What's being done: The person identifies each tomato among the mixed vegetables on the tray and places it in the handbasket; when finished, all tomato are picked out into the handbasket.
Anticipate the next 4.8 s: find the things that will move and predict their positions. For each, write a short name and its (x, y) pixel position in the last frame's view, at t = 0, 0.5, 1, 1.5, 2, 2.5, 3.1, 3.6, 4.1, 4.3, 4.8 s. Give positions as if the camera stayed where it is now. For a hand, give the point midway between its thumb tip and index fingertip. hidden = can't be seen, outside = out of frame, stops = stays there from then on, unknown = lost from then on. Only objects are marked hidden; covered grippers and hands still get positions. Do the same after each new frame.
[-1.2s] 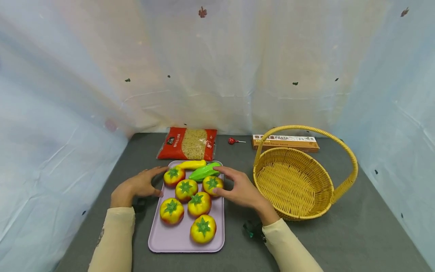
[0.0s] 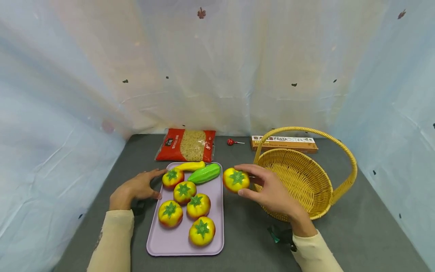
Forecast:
yellow-red tomato: (236, 180) (285, 185) (270, 185) (273, 191) (268, 191) stops
yellow-red tomato: (202, 231) (202, 231) (202, 231) (202, 231) (202, 231) (202, 231) (199, 232) (196, 236) (197, 238) (200, 237) (242, 210)
right hand: (233, 182) (284, 185) (270, 185) (271, 184) (257, 187) (215, 214) (199, 229) (195, 233) (194, 237) (197, 234) (243, 208)

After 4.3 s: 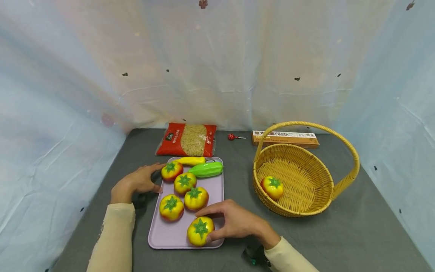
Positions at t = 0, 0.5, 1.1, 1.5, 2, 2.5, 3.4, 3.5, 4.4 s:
yellow-red tomato: (200, 231) (243, 205) (297, 197) (283, 194) (283, 186) (276, 191) stops
right hand: (198, 229) (244, 203) (298, 194) (282, 191) (280, 184) (260, 185) (200, 188) (199, 189) (200, 196)

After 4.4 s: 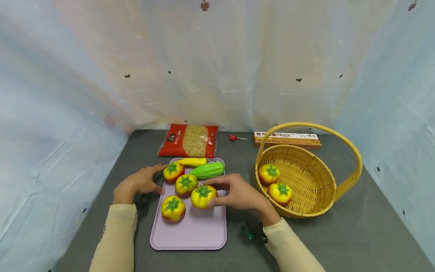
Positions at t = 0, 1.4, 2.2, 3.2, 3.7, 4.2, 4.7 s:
yellow-red tomato: (204, 196) (295, 199) (280, 195) (274, 197) stops
right hand: (201, 197) (296, 196) (281, 189) (206, 179) (185, 181) (183, 187) (180, 190)

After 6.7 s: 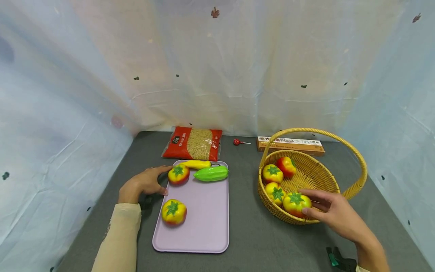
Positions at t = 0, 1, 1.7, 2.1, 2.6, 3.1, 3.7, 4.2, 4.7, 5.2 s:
yellow-red tomato: (174, 212) (174, 212) (174, 212) (174, 212) (170, 218) (183, 219) (265, 199) (314, 202) (307, 204) (304, 190)
right hand: (298, 200) (276, 194) (198, 203) (177, 211) (167, 217) (181, 218) (264, 198) (312, 201) (304, 202) (301, 194)

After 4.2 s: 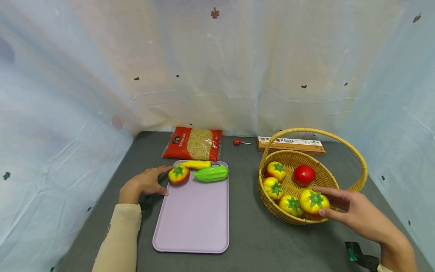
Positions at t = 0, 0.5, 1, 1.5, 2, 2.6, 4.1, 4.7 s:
yellow-red tomato: (314, 202) (307, 205) (303, 190) stops
yellow-red tomato: (178, 175) (178, 175) (178, 175) (178, 175) (178, 175) (179, 176) (251, 187) (304, 202)
right hand: (313, 201) (304, 202) (301, 194) (266, 184) (208, 176) (178, 167) (252, 187) (305, 201)

